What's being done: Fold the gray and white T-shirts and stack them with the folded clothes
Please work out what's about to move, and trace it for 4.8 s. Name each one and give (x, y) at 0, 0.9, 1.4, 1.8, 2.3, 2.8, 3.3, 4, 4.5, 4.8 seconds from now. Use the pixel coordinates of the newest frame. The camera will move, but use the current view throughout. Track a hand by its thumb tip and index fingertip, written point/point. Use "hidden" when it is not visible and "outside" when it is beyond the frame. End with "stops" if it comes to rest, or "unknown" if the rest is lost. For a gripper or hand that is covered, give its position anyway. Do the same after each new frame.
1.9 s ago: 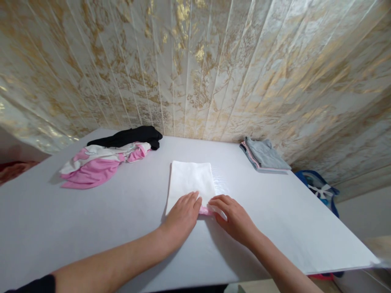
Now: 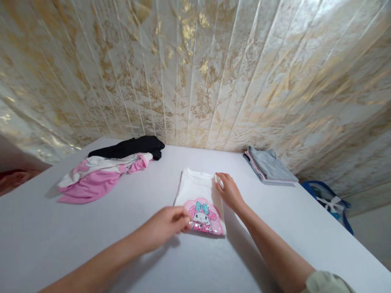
left hand: (190, 219)/(189, 225) (182, 176)/(184, 176) (198, 192)/(192, 178) (197, 189)/(193, 177) (207, 205)/(205, 189) (202, 193)/(201, 180) (186, 180)/(187, 171) (182, 177)/(181, 175) (212, 176)/(216, 172) (211, 177)/(213, 175)
right hand: (218, 182)/(216, 174) (218, 179)/(216, 177) (210, 183)/(211, 173) (216, 180)/(215, 172) (208, 184)/(203, 178) (208, 186)/(203, 180) (217, 182)/(216, 174) (218, 179)/(218, 180) (217, 178)/(215, 174) (219, 178)/(214, 176)

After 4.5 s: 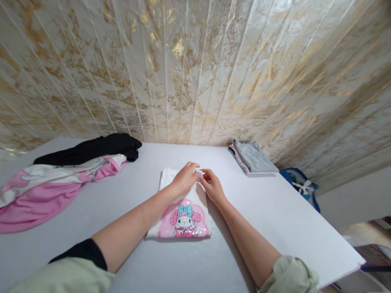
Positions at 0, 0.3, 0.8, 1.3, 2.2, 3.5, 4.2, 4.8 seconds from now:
white T-shirt with pink cartoon print: (182, 204) (183, 203) (183, 203) (182, 203) (182, 203) (183, 204) (180, 206) (175, 209)
left hand: (195, 175)/(200, 171) (195, 176)/(196, 174) (200, 178)/(200, 180) (199, 175)/(200, 180) (199, 177)/(201, 180) (194, 177)/(200, 175) (166, 172)/(170, 171) (158, 177)/(160, 176)
right hand: (201, 177)/(199, 173) (203, 177)/(199, 174) (202, 177)/(201, 177) (203, 177)/(199, 175) (203, 177)/(202, 178) (204, 177)/(201, 176) (205, 179)/(203, 173) (166, 172)/(164, 170)

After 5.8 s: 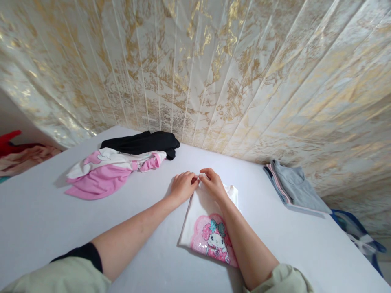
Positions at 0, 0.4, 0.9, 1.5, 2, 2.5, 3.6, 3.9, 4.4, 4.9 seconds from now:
left hand: (196, 180)/(196, 183) (197, 178)/(196, 182) (196, 180)/(195, 183) (196, 179)/(196, 177) (200, 177)/(200, 177) (197, 176)/(199, 176) (203, 181)/(203, 177) (214, 231)/(217, 213) (192, 225)/(199, 208) (188, 222)/(197, 207)
right hand: (201, 177)/(200, 174) (202, 177)/(201, 176) (205, 178)/(203, 175) (232, 178)/(228, 174) (236, 190)/(234, 191) (236, 191)/(234, 188) (241, 193)/(235, 187) (220, 229)/(217, 210) (231, 233)/(227, 213) (224, 275)/(211, 256)

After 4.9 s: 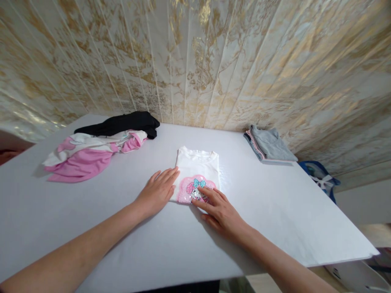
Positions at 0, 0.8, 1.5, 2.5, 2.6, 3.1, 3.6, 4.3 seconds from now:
left hand: (172, 185)/(180, 173) (170, 175)/(171, 177) (174, 173)/(173, 176) (175, 172)/(174, 176) (175, 172)/(174, 175) (175, 173)/(174, 176) (173, 170)/(172, 169) (174, 169)/(179, 165)
right hand: (204, 214)/(193, 204) (224, 184)/(220, 185) (220, 177)/(220, 181) (220, 178)/(220, 182) (220, 178)/(220, 182) (220, 179)/(220, 182) (221, 177)/(221, 178) (216, 178)/(214, 168)

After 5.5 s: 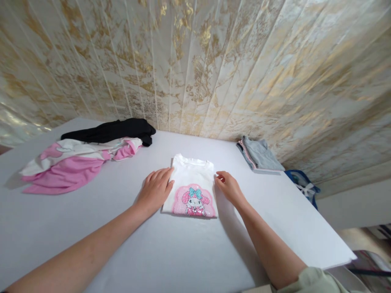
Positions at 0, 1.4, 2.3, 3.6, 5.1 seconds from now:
white T-shirt with pink cartoon print: (192, 186) (192, 186) (232, 177) (264, 152) (266, 152)
left hand: (170, 181)/(174, 171) (182, 174)/(174, 176) (203, 175)/(205, 174) (199, 176)/(200, 179) (200, 176)/(200, 180)
right hand: (216, 179)/(215, 173) (208, 181)/(211, 170) (235, 170)/(238, 173) (265, 141)/(265, 145) (255, 146)/(254, 148)

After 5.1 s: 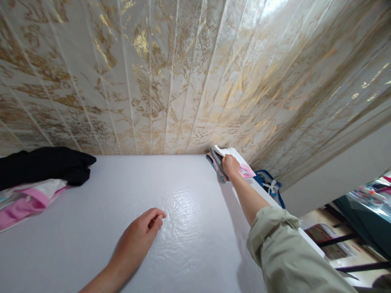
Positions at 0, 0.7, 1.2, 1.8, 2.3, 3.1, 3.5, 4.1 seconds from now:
left hand: (162, 217)/(164, 221) (162, 217)/(164, 221) (163, 218)/(164, 221) (163, 218)/(164, 222) (159, 221)/(166, 223) (157, 223)/(162, 226) (101, 219)/(113, 214) outside
right hand: (224, 158)/(224, 160) (218, 158)/(221, 158) (233, 164)/(236, 163) (210, 159)/(212, 153) (225, 160)/(231, 157) (166, 209)/(165, 195) (169, 207)/(167, 194) (170, 207)/(168, 196)

